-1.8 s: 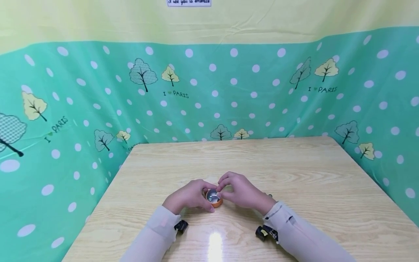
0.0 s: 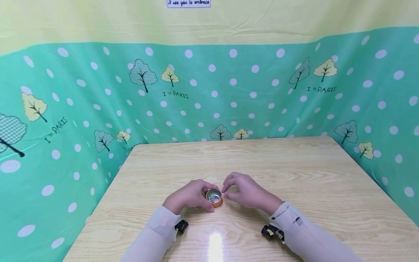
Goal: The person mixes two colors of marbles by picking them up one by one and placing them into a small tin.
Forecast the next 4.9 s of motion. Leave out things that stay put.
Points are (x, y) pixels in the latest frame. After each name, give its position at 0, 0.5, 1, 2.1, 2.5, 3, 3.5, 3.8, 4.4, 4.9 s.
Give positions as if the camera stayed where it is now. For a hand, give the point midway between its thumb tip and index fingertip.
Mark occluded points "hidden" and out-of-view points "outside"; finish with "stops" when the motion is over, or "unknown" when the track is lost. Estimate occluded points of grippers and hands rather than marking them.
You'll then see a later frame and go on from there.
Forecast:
right hand: (222, 197) (230, 196) (241, 194) (259, 194) (263, 195) (263, 196) (263, 195) (263, 195) (262, 193) (258, 193)

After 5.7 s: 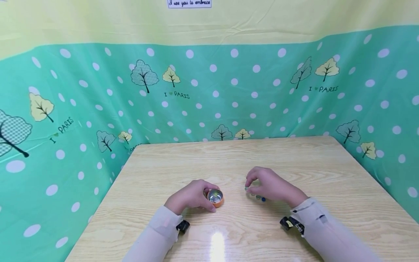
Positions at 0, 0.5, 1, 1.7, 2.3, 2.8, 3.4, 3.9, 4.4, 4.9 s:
pale green glass marble: (246, 188) (240, 188) (233, 191) (225, 192) (221, 191) (219, 194) (219, 195) (216, 197) hidden hidden
right hand: (246, 192) (239, 192) (232, 193) (223, 195) (219, 194) (218, 198) (218, 199) (219, 200) (221, 199) (226, 198)

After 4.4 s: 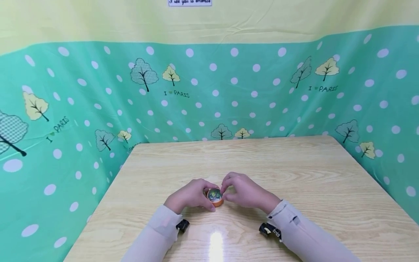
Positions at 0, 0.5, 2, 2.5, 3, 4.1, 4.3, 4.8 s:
right hand: (221, 199) (226, 198) (244, 199) (249, 199) (255, 199) (264, 197) stops

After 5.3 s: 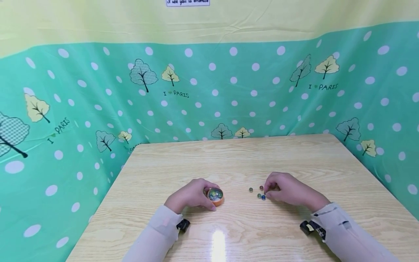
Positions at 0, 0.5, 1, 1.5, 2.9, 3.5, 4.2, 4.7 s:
green glass marble: (265, 193) (263, 191) (258, 190) (253, 189) (236, 191) (231, 191) (226, 192) (222, 192)
right hand: (265, 196) (262, 193) (257, 192) (251, 191) (235, 192) (229, 193) (224, 194) (220, 195)

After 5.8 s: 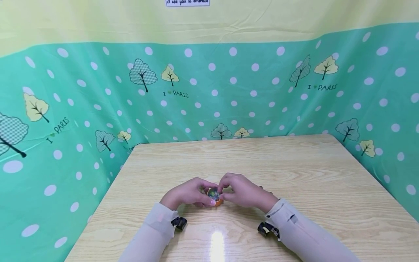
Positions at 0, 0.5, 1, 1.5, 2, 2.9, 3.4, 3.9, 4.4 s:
right hand: (218, 198) (218, 197) (225, 191) (234, 191) (246, 190) (258, 193) stops

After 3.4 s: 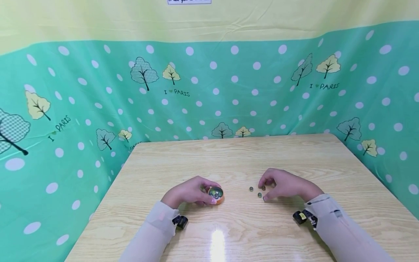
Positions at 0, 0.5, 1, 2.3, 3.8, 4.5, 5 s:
blue glass marble: (263, 195) (263, 193) (262, 191) (254, 184) (232, 186) (227, 188) (224, 190)
right hand: (261, 195) (261, 196) (261, 194) (253, 187) (230, 189) (225, 191) (222, 194)

